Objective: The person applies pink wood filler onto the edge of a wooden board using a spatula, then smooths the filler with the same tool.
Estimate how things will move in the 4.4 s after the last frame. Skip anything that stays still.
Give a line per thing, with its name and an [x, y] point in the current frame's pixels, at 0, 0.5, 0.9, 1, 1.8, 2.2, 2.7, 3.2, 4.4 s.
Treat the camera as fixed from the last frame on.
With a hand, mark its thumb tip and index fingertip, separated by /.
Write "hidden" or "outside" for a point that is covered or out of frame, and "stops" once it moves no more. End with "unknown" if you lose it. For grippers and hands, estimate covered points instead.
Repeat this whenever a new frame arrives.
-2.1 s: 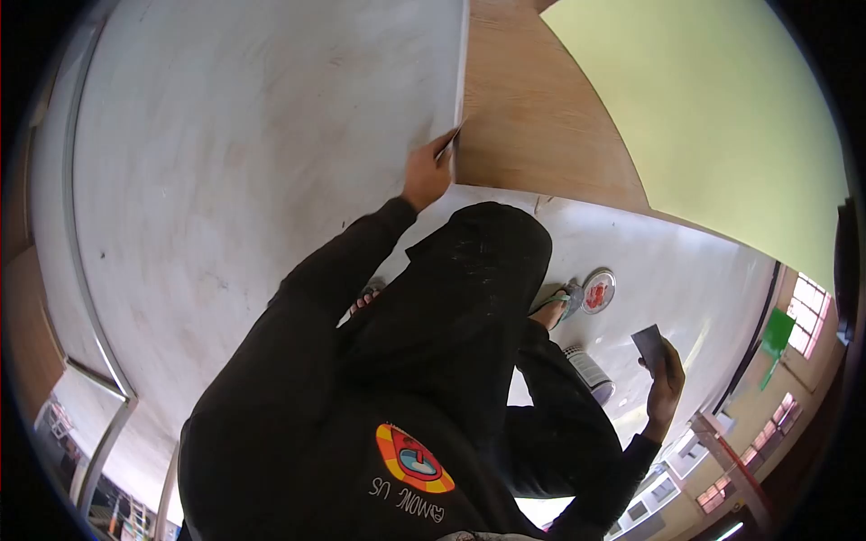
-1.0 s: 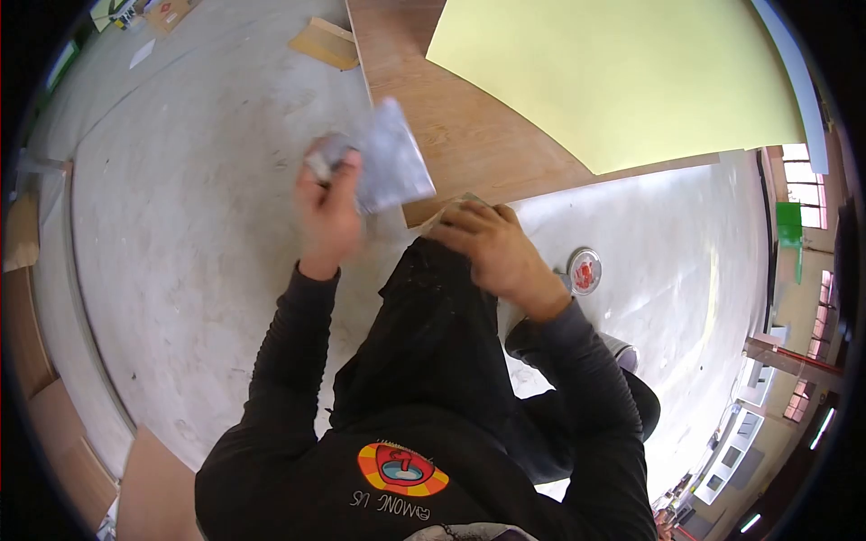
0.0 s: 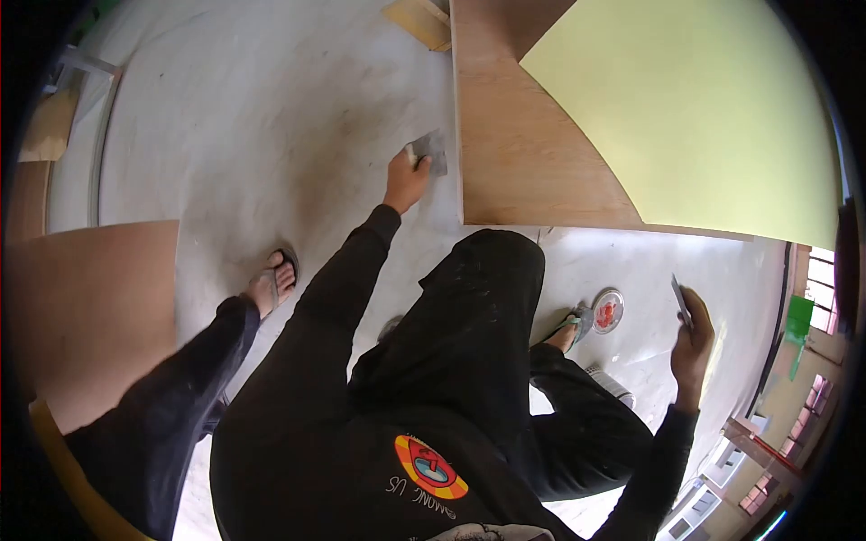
wide steel scraper with taped grip: [428, 153] [446, 141] [451, 176] [436, 161] [435, 161] [422, 197] [594, 265] [650, 245] [678, 294]
plain dark steel scraper: [682, 302] [671, 337] [666, 329] [665, 326] [661, 328] [652, 322] [664, 316] [637, 376] [577, 435]
left hand: [426, 159]/[420, 156] [447, 144]/[442, 140] [442, 183]/[441, 172] [438, 173]/[436, 162] [435, 170]/[433, 160] [420, 200]/[422, 192] [585, 249]/[590, 243] [627, 252]/[648, 234] [692, 306]/[687, 278]
right hand: [688, 330]/[683, 290] [674, 362]/[673, 326] [674, 362]/[670, 325] [672, 363]/[669, 325] [671, 368]/[666, 329] [667, 356]/[658, 316] [649, 368]/[658, 324] [617, 407]/[634, 378] [570, 441]/[581, 431]

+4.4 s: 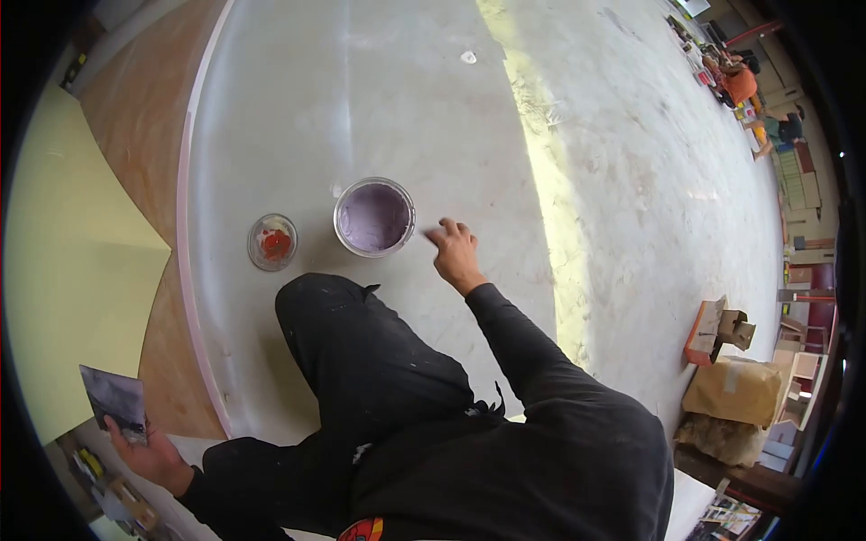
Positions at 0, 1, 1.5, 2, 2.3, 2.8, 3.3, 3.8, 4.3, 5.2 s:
wide steel scraper with taped grip: [116, 402] [107, 411] [102, 415] [99, 426] [109, 432] [100, 400] [116, 336] [267, 234] [331, 223] [327, 227]
plain dark steel scraper: [434, 235] [417, 171] [349, 171] [255, 230] [341, 178] [355, 190] [368, 200] [383, 213] [378, 209] [372, 216]
left hand: [109, 425]/[106, 403] [85, 390]/[78, 373] [98, 436]/[94, 416] [95, 449]/[91, 433] [107, 455]/[103, 440] [114, 412]/[94, 403] [98, 331]/[115, 310] [246, 223]/[253, 209] [312, 212]/[318, 204] [305, 226]/[315, 207]
right hand: [446, 245]/[429, 229] [419, 183]/[418, 159] [355, 180]/[353, 155] [267, 226]/[252, 220] [349, 179]/[341, 171] [371, 210]/[377, 211] [379, 218]/[377, 211] [402, 222]/[390, 206] [401, 223]/[385, 204] [395, 242]/[368, 225]

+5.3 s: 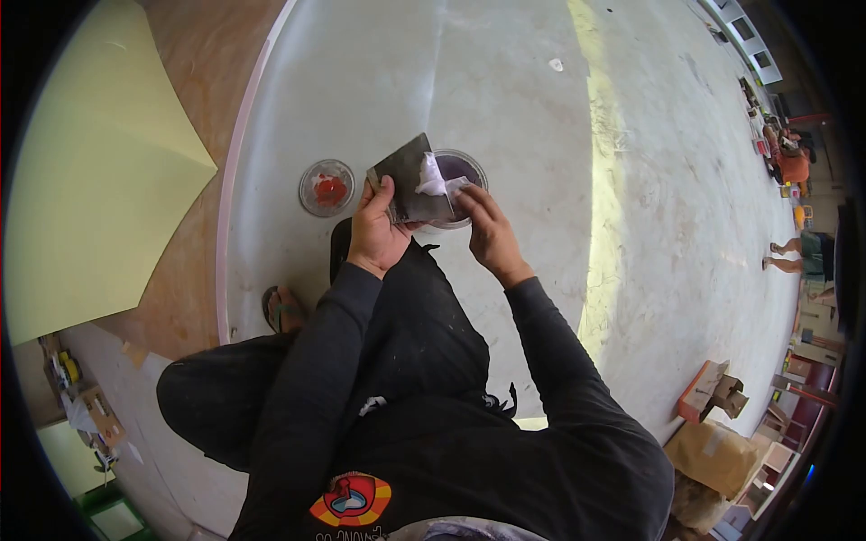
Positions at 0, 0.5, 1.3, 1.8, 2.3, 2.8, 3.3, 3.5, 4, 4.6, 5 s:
wide steel scraper with taped grip: [410, 181] [433, 175] [379, 163] [388, 175] [227, 167] [178, 227] [182, 233] [183, 233] [190, 223] [235, 196] [191, 215]
plain dark steel scraper: [459, 193] [487, 174] [490, 175] [443, 163] [408, 158] [333, 190] [338, 193] [337, 204] [325, 201] [256, 177] [333, 190]
left hand: [387, 177]/[398, 162] [413, 171]/[420, 159] [353, 166]/[353, 156] [365, 176]/[367, 169] [201, 189]/[198, 176] [164, 253]/[161, 234] [168, 259]/[166, 242] [168, 258]/[166, 241] [171, 248]/[171, 232] [220, 204]/[216, 189] [175, 234]/[170, 223]
right hand: [475, 214]/[458, 191] [503, 189]/[504, 163] [510, 180]/[502, 165] [466, 174]/[459, 150] [418, 172]/[405, 143] [350, 197]/[332, 189] [348, 202]/[334, 190] [348, 208]/[334, 197] [337, 206]/[323, 200] [284, 187]/[246, 180] [349, 195]/[328, 184]

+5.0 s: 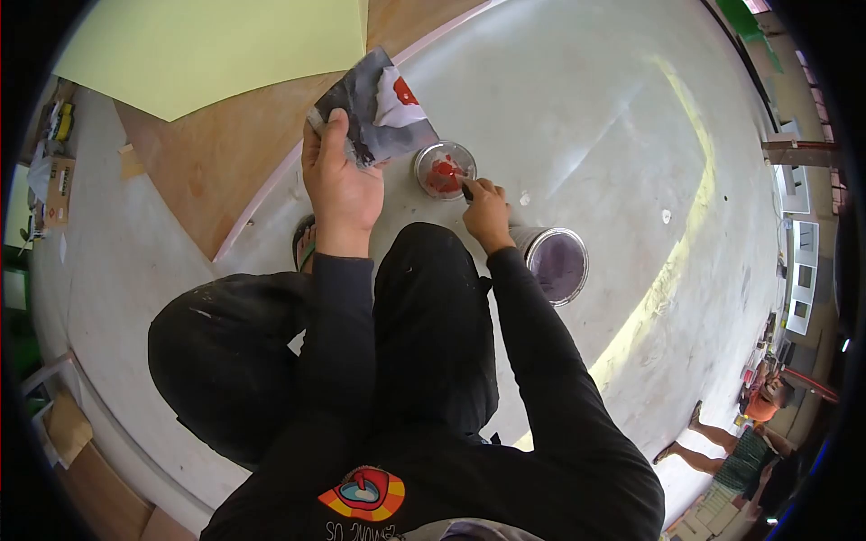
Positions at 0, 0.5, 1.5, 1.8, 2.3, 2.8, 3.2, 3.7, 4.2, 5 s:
wide steel scraper with taped grip: [374, 110] [360, 120] [377, 126] [377, 131] [365, 130] [382, 133] [392, 135] [406, 169] [367, 162] [304, 183]
plain dark steel scraper: [464, 187] [455, 184] [471, 173] [451, 164] [442, 180] [477, 149] [484, 135] [484, 151] [536, 178] [372, 172]
left hand: [337, 112]/[335, 91] [328, 124]/[322, 101] [349, 126]/[345, 106] [348, 131]/[349, 109] [334, 129]/[334, 111] [357, 129]/[360, 113] [365, 127]/[367, 102] [380, 156]/[383, 126] [340, 165]/[348, 131] [267, 170]/[293, 142]
right hand: [474, 202]/[464, 177] [454, 196]/[448, 178] [473, 185]/[474, 160] [456, 173]/[458, 163] [450, 184]/[455, 172] [484, 165]/[485, 142] [507, 179]/[472, 148] [499, 198]/[457, 167] [548, 201]/[549, 167] [386, 237]/[402, 198]

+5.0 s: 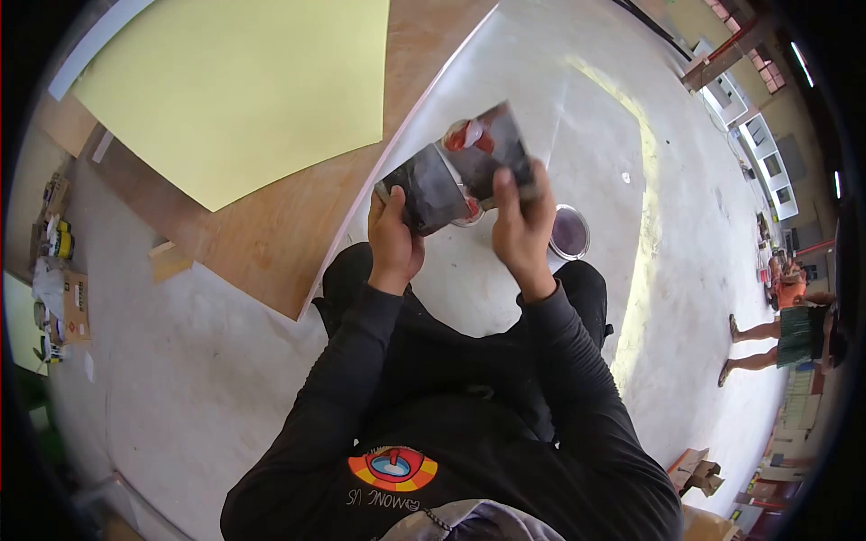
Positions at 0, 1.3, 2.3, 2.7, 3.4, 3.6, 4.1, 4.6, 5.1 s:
wide steel scraper with taped grip: [421, 191] [372, 187] [442, 104] [438, 108] [449, 108] [451, 104] [468, 46] [495, 11] [491, 30]
plain dark steel scraper: [489, 153] [467, 169] [490, 202] [479, 179] [483, 138] [510, 95] [537, 200] [534, 190] [541, 138]
round metal lid with red paste: [468, 211] [468, 211] [468, 211] [468, 211] [471, 172] [488, 90] [485, 68] stops
open metal can of lilac filler: [566, 233] [566, 233] [566, 233] [566, 233] [566, 233] [566, 233] [580, 168] [579, 162] [587, 139]
left hand: [397, 185]/[404, 170] [351, 185]/[367, 163] [428, 102]/[429, 93] [430, 106]/[427, 99] [444, 106]/[439, 98] [448, 102]/[441, 96] [466, 45]/[468, 39] [494, 7]/[496, 6] [488, 22]/[491, 22]
right hand: [503, 176]/[502, 161] [472, 197]/[463, 175] [497, 195]/[492, 203] [483, 182]/[480, 177] [486, 143]/[483, 134] [510, 93]/[509, 95] [538, 202]/[532, 197] [534, 188]/[528, 185] [546, 140]/[543, 143]

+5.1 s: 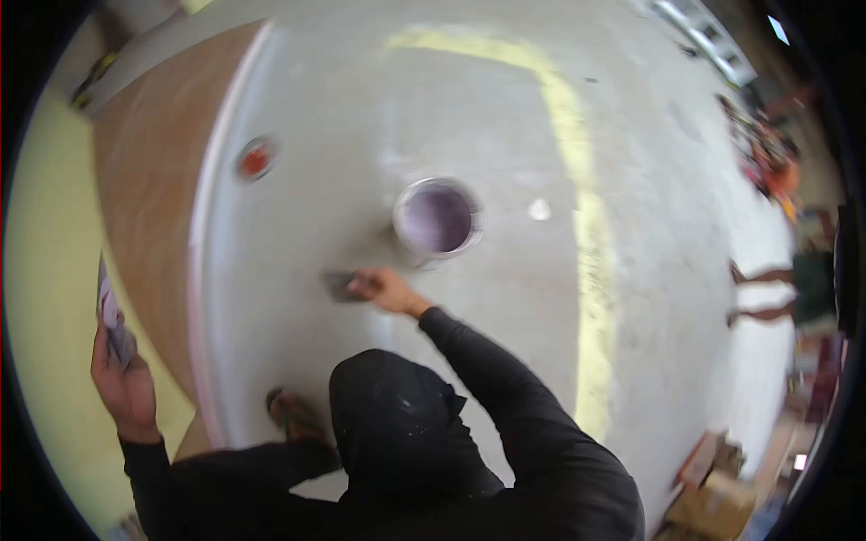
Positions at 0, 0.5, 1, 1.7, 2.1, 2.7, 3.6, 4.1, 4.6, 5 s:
wide steel scraper with taped grip: [112, 316] [224, 165] [225, 162] [210, 146] [186, 158] [203, 166] [160, 163] [172, 163] [170, 164] [165, 164]
plain dark steel scraper: [344, 285] [399, 252] [238, 191] [221, 120] [203, 127] [191, 147] [218, 67] [237, 78] [244, 77] [238, 90]
left hand: [96, 330]/[102, 299] [194, 164]/[220, 152] [195, 164]/[216, 149] [183, 156]/[195, 143] [165, 165]/[177, 148] [174, 173]/[195, 149] [134, 178]/[151, 157] [142, 175]/[161, 157] [140, 177]/[157, 161] [136, 180]/[149, 164]
right hand: [351, 289]/[354, 286] [414, 270]/[407, 240] [247, 213]/[239, 155] [256, 153]/[203, 132] [223, 168]/[187, 156] [206, 198]/[176, 174] [216, 66]/[234, 46] [236, 81]/[246, 65] [250, 86]/[267, 47] [243, 96]/[256, 63]

